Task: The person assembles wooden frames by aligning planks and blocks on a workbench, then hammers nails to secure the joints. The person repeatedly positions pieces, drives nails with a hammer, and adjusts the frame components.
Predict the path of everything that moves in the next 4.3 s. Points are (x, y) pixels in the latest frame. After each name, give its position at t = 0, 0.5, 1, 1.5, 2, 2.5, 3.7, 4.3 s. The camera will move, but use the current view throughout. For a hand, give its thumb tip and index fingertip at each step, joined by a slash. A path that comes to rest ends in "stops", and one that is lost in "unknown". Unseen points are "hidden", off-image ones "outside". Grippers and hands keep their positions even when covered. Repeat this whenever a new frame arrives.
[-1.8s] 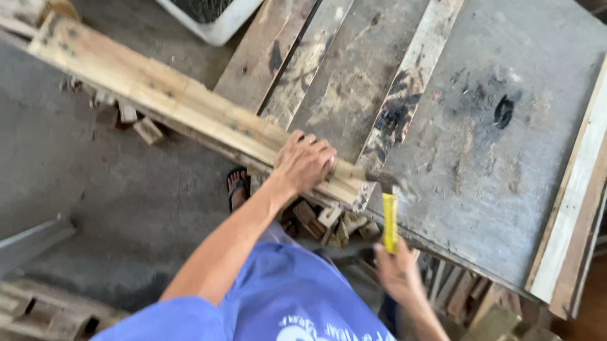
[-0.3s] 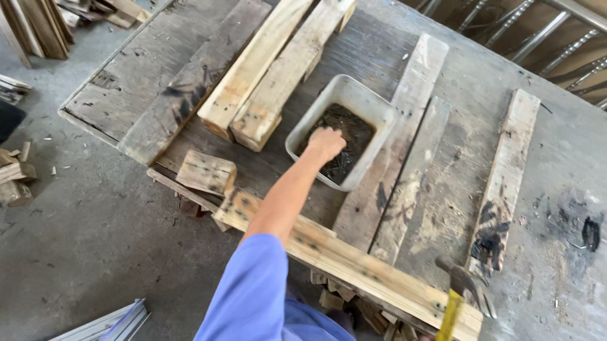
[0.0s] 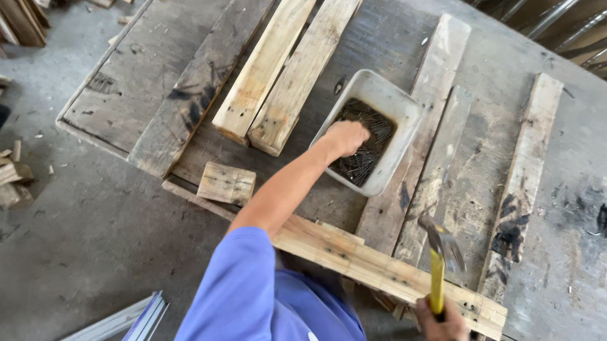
claw hammer with yellow and black handle: (437, 268) (409, 219) (421, 236) stops
long pale plank with nail holes: (379, 272) (379, 272) (380, 263) (376, 256) (376, 266) (375, 266) (377, 265) (381, 271)
small wooden block with crack and nail holes: (227, 184) (227, 184) (227, 184) (245, 196) (264, 211) (263, 210) (258, 205) (251, 210)
few metal nails: (355, 144) (197, 222) (180, 188) hidden hidden hidden hidden hidden
left hand: (355, 143)/(360, 141) (213, 213)/(213, 204) (187, 175)/(195, 173) (236, 217)/(246, 168) (271, 238)/(283, 193) (272, 238)/(282, 195) (274, 217)/(282, 192) (260, 234)/(278, 190)
right hand: (420, 293)/(425, 296) (393, 239)/(404, 212) (309, 247)/(312, 199) (309, 242)/(321, 192) (299, 255)/(312, 207) (295, 252)/(314, 206) (276, 249)/(313, 249) (302, 242)/(374, 266)

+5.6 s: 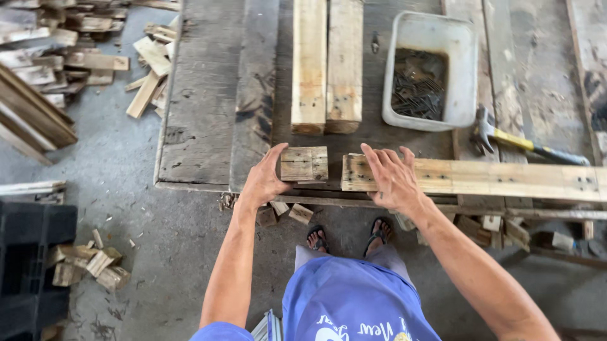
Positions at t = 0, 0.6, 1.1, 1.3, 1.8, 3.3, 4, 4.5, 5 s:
long pale plank with nail holes: (474, 178) (451, 173) (460, 177) (469, 164) (471, 159) (483, 163) (501, 167) (490, 175) (488, 177)
small wooden block with crack and nail holes: (304, 164) (303, 166) (306, 166) (308, 165) (304, 165) (436, 189) hidden hidden (437, 200)
small reddish wooden block: hidden (326, 163) (326, 163) (326, 163) (326, 163) (351, 172) (345, 164) hidden hidden
left hand: (295, 188)/(288, 142) (290, 185)/(287, 142) (299, 192)/(283, 137) (301, 193)/(287, 140) (294, 188)/(280, 143) (349, 175)/(324, 135) (349, 170)/(323, 146) (354, 167)/(345, 149) (357, 169)/(349, 149)
right hand: (372, 193)/(362, 138) (353, 188)/(343, 136) (388, 196)/(388, 139) (396, 178)/(398, 130) (376, 164)/(385, 124) (443, 201)/(444, 182) (406, 192)/(434, 138) (401, 194)/(420, 150) (435, 192)/(454, 164)

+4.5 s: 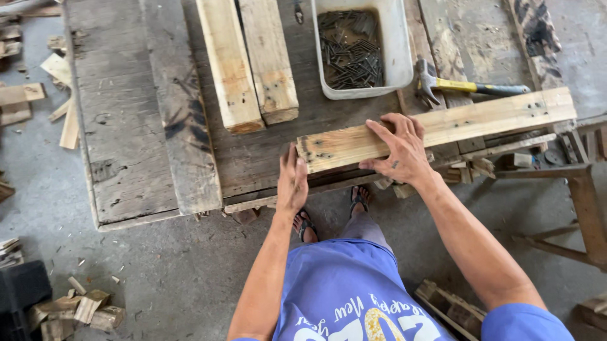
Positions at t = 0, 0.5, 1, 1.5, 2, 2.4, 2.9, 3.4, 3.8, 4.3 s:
long pale plank with nail holes: (436, 128) (434, 130) (432, 128) (433, 126) (433, 135) (433, 135) (431, 134) (419, 134) (433, 131) (433, 121)
small wooden block with crack and nail holes: hidden (392, 164) (391, 161) (297, 169) stops
left hand: (304, 152)/(293, 134) (307, 154)/(296, 134) (308, 149)/(295, 128) (318, 158)/(299, 127) (321, 189)/(302, 134) (322, 187)/(302, 130) (325, 184)/(301, 132) (327, 175)/(305, 132) (324, 177)/(303, 132) (280, 180)/(254, 139)
right hand: (357, 167)/(365, 118) (389, 157)/(401, 124) (379, 164)/(390, 124) (408, 173)/(393, 104) (409, 166)/(392, 116) (405, 166)/(388, 113) (360, 181)/(355, 116) (343, 176)/(328, 140) (348, 173)/(329, 131) (409, 143)/(453, 122)

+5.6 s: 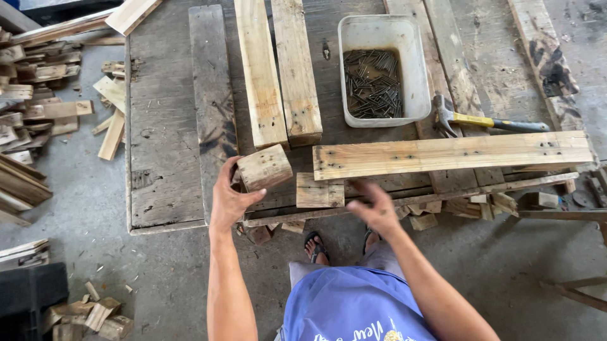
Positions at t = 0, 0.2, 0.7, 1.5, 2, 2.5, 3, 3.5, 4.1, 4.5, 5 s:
long pale plank with nail holes: (452, 154) (453, 153) (474, 150) (454, 164) (448, 161) (442, 162) (444, 164) (444, 164) (433, 163) stops
small wooden block with crack and nail holes: (320, 190) (320, 190) (320, 190) (320, 190) (279, 198) (284, 195) (299, 184) (307, 182) (292, 189) (299, 188) (304, 187)
small reddish wooden block: (265, 168) (245, 180) (410, 191) hidden hidden hidden (407, 191) (378, 135) stops
left hand: (267, 191)/(242, 155) (256, 206)/(218, 171) (396, 212)/(383, 175) (310, 219)/(290, 166) (331, 203)/(308, 160) (341, 199)/(317, 153) (341, 202)/(325, 162) (338, 206)/(322, 162) (336, 199)/(323, 155) stops
right hand: (351, 196)/(357, 175) (421, 160)/(399, 157) (474, 150)/(460, 150) (416, 174)/(420, 177) (359, 200)/(346, 163) (364, 203)/(352, 154) (383, 192)/(435, 166) (376, 163)/(396, 138) (361, 197)/(348, 156) (366, 193)/(352, 154) (359, 197)/(345, 153)

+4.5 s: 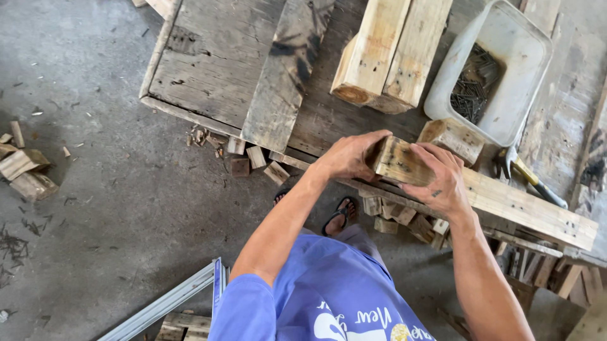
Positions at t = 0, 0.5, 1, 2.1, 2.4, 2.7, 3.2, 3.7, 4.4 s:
few metal nails: hidden hidden hidden hidden hidden hidden hidden (331, 160) (360, 148)
left hand: (372, 178)/(389, 131) (374, 180)/(390, 132) (378, 180)/(391, 126) (379, 180)/(390, 126) (379, 180)/(391, 125) (384, 178)/(375, 135) (378, 169)/(372, 156) (344, 153)/(344, 147) (372, 144)/(368, 136)
right hand: (404, 188)/(413, 145) (397, 189)/(409, 141) (397, 186)/(411, 139) (392, 188)/(406, 139) (393, 188)/(406, 138) (397, 187)/(407, 139) (396, 187)/(404, 141) (389, 185)/(400, 139) (376, 183)/(410, 132)

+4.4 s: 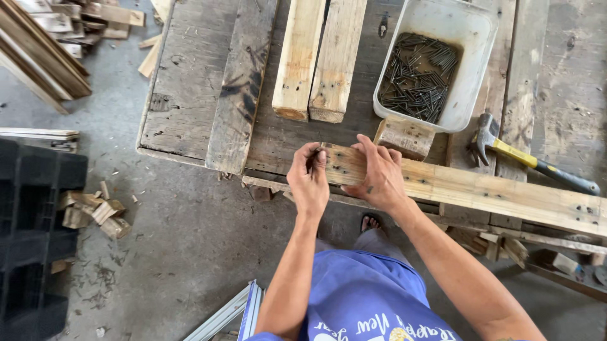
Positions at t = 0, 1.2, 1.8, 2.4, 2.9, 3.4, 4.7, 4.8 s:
claw hammer with yellow and black handle: (524, 158) (535, 137) (406, 147) (390, 160) (404, 176) (428, 175) (413, 226) (416, 222)
few metal nails: (314, 159) (342, 146) (336, 146) (336, 148) hidden hidden (334, 155) (334, 155)
left hand: (324, 154)/(320, 147) (330, 147)/(327, 143) (337, 150)/(334, 144) (341, 150)/(338, 145) (344, 163)/(318, 151) (354, 168)/(333, 163) stops
right hand: (344, 190)/(362, 135) (521, 144)/(530, 128) (412, 184)/(410, 166) (409, 192)/(410, 176) (422, 208)/(426, 192) (446, 207)/(446, 195) (436, 249)/(441, 238) (437, 247)/(440, 233)

